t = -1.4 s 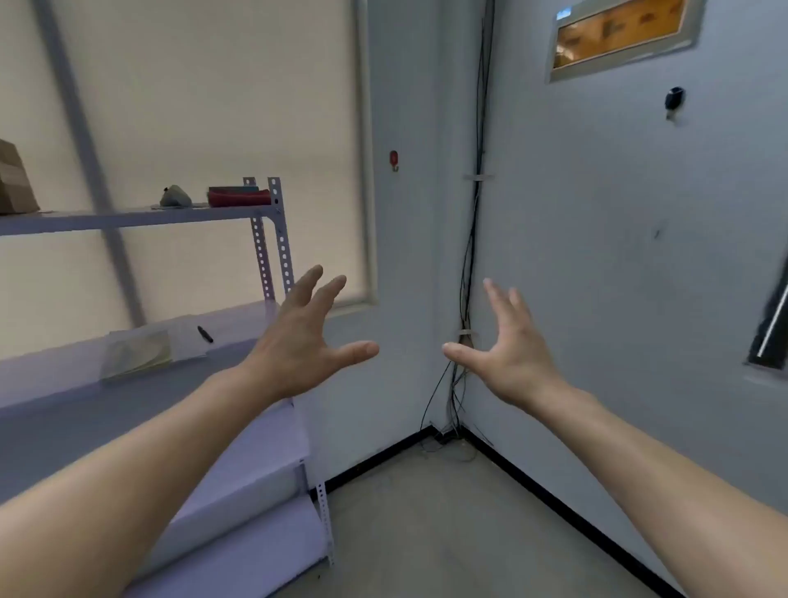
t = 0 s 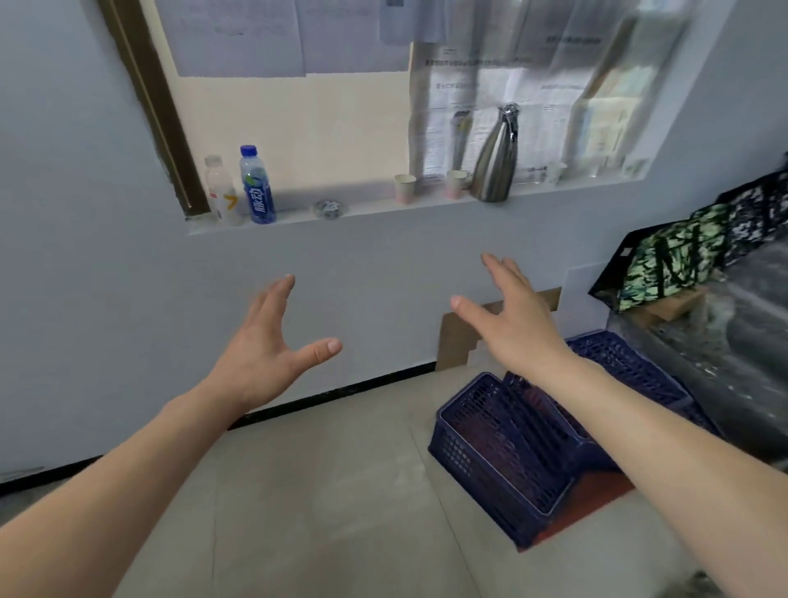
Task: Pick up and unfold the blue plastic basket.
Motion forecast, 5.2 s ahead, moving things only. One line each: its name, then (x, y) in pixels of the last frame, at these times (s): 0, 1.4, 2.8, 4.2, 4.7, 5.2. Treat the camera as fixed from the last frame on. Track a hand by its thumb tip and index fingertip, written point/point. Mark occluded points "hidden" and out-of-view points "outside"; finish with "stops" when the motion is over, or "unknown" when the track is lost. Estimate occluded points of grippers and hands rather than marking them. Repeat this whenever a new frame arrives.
blue plastic basket: (579, 404) (579, 404) (585, 409) (542, 400) (540, 404) (537, 388)
left hand: (339, 341)/(294, 273) (597, 265)/(549, 237) (558, 342)/(523, 350) (498, 366)/(487, 387) (505, 346)/(487, 362) (486, 316)/(477, 344)
right hand: (453, 294)/(484, 247) (688, 272)/(735, 237) (628, 345)/(645, 334) (631, 355)/(622, 389) (603, 345)/(618, 357) (623, 314)/(609, 340)

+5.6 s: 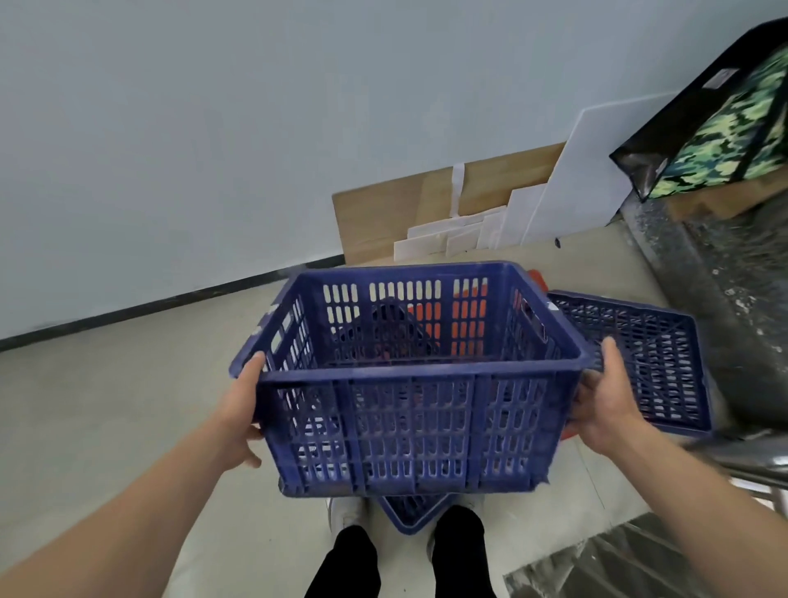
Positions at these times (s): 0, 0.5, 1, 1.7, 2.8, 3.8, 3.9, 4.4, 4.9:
blue plastic basket: (412, 380) (408, 406) (414, 396) (410, 418) (343, 511) outside outside outside outside
left hand: (265, 355)/(265, 385) (260, 449)/(258, 445) (266, 469)/(278, 457) (290, 421)/(286, 415) (93, 558)/(127, 539) outside outside outside unknown
right hand: (602, 338)/(547, 360) (543, 422)/(545, 429) (553, 413)/(552, 424) (538, 383)/(543, 398) (584, 381)/(572, 429) (648, 419)/(597, 438) (579, 444)/(533, 451) outside outside

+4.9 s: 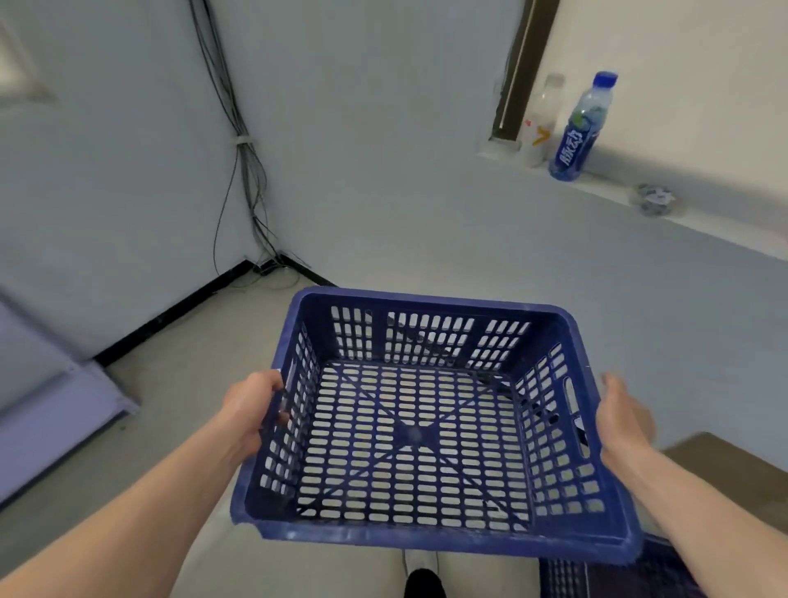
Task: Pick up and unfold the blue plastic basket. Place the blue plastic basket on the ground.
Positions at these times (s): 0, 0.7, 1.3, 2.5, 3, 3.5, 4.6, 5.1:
blue plastic basket: (428, 422) (299, 300) (204, 263) (208, 315) (219, 331) (221, 339) (223, 328) (223, 328)
left hand: (282, 390)/(292, 393) (169, 328)/(182, 332) (81, 286)/(96, 290) (150, 344)/(153, 350) (161, 357)/(165, 364) (172, 360)/(175, 364) (80, 270)/(52, 261) (126, 196)/(91, 170)
right hand: (609, 375)/(591, 408) (411, 229)/(406, 257) (321, 206)/(320, 230) (254, 279)/(254, 288) (262, 294)/(270, 305) (260, 308)/(275, 311) (189, 234)/(200, 201) (223, 194)/(236, 148)

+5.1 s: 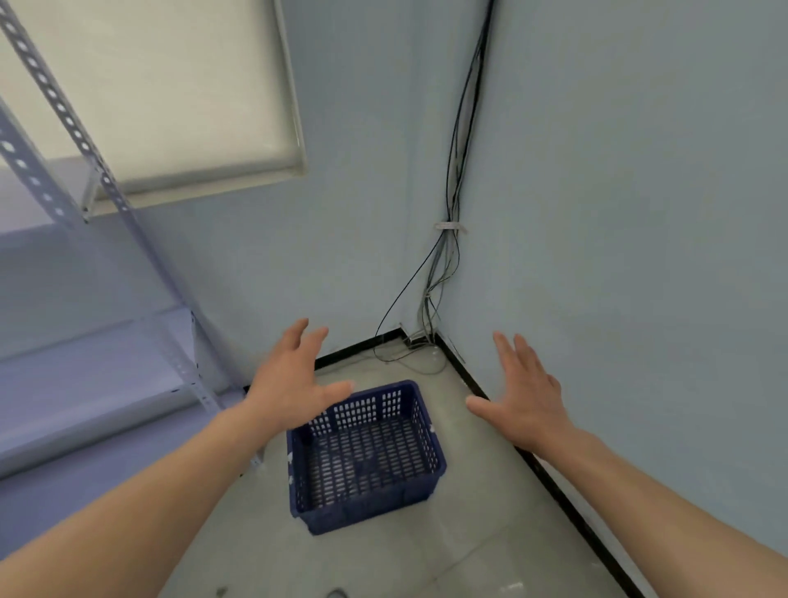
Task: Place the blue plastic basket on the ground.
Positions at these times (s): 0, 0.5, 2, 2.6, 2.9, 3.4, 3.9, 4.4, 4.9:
left hand: (354, 383)/(325, 324) (518, 405)/(476, 311) unknown
right hand: (464, 395)/(498, 326) (593, 446)/(666, 362) unknown

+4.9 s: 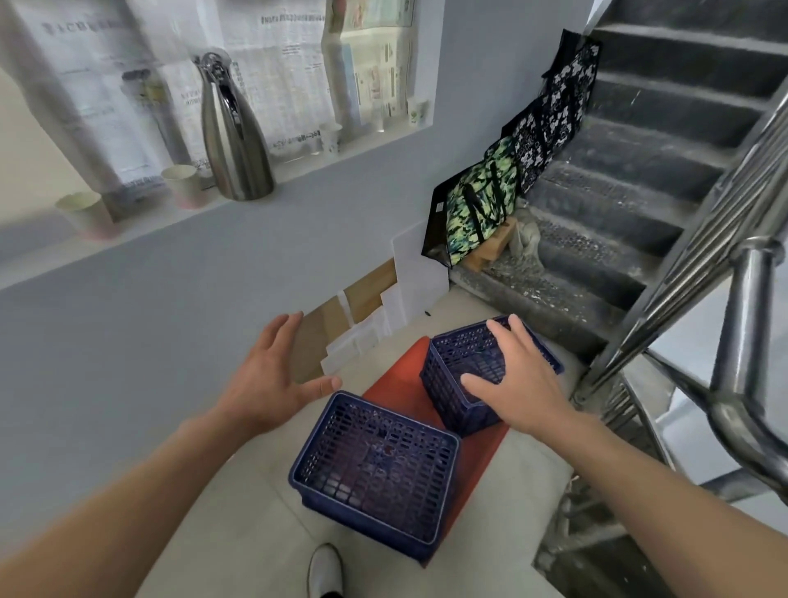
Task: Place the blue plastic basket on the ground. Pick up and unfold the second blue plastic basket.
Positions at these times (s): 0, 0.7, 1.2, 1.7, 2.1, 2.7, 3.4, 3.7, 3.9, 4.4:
blue plastic basket with red marks: (376, 471) (376, 471) (376, 473) (375, 499) (374, 500) (369, 440) (368, 475) (366, 478) (367, 468) (366, 455)
left hand: (350, 374)/(300, 305) (347, 361)/(325, 327) (356, 408)/(339, 386) (345, 426)/(329, 413) (320, 402)/(313, 421) (290, 428)/(285, 446) (301, 438)/(291, 447) (305, 411)/(305, 421) (288, 393)/(287, 418) (291, 416)/(289, 433)
right hand: (460, 373)/(489, 317) (428, 372)/(454, 344) (427, 424)/(441, 416) (431, 444)/(450, 445) (444, 429)/(448, 446) (429, 423)/(435, 446) (412, 427)/(424, 425) (413, 407)/(422, 419) (420, 387)/(425, 401) (430, 415)/(429, 419)

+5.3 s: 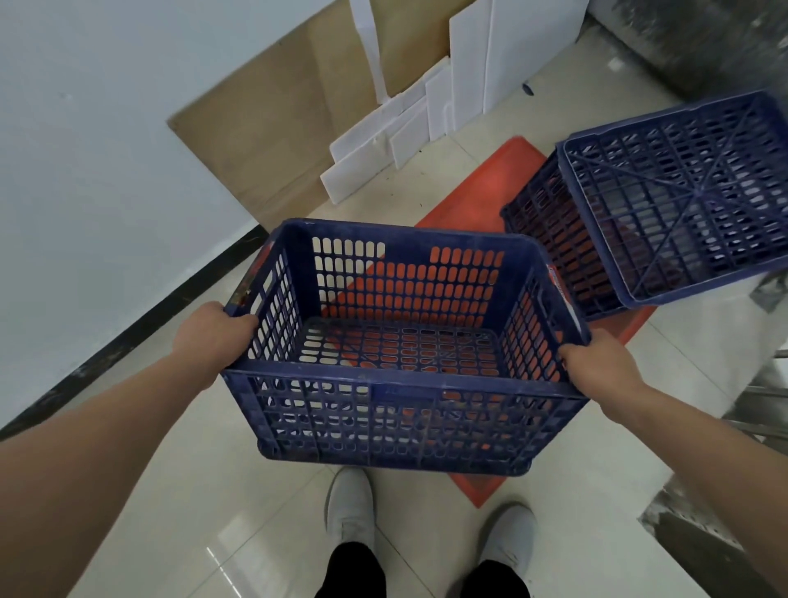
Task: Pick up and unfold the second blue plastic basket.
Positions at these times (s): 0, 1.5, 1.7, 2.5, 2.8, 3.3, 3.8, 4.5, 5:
blue plastic basket with red marks: (404, 348) (418, 352) (421, 359) (415, 359) (398, 386) outside hidden hidden hidden
left hand: (253, 316)/(240, 326) (286, 339)/(282, 333) (286, 360)/(281, 358) (275, 356)/(271, 345) (184, 399)/(192, 380) unknown
right hand: (563, 347)/(567, 347) (539, 323)/(542, 324) (558, 338)/(557, 343) (566, 311)/(565, 317) (610, 297)/(605, 319) outside/(782, 264) unknown

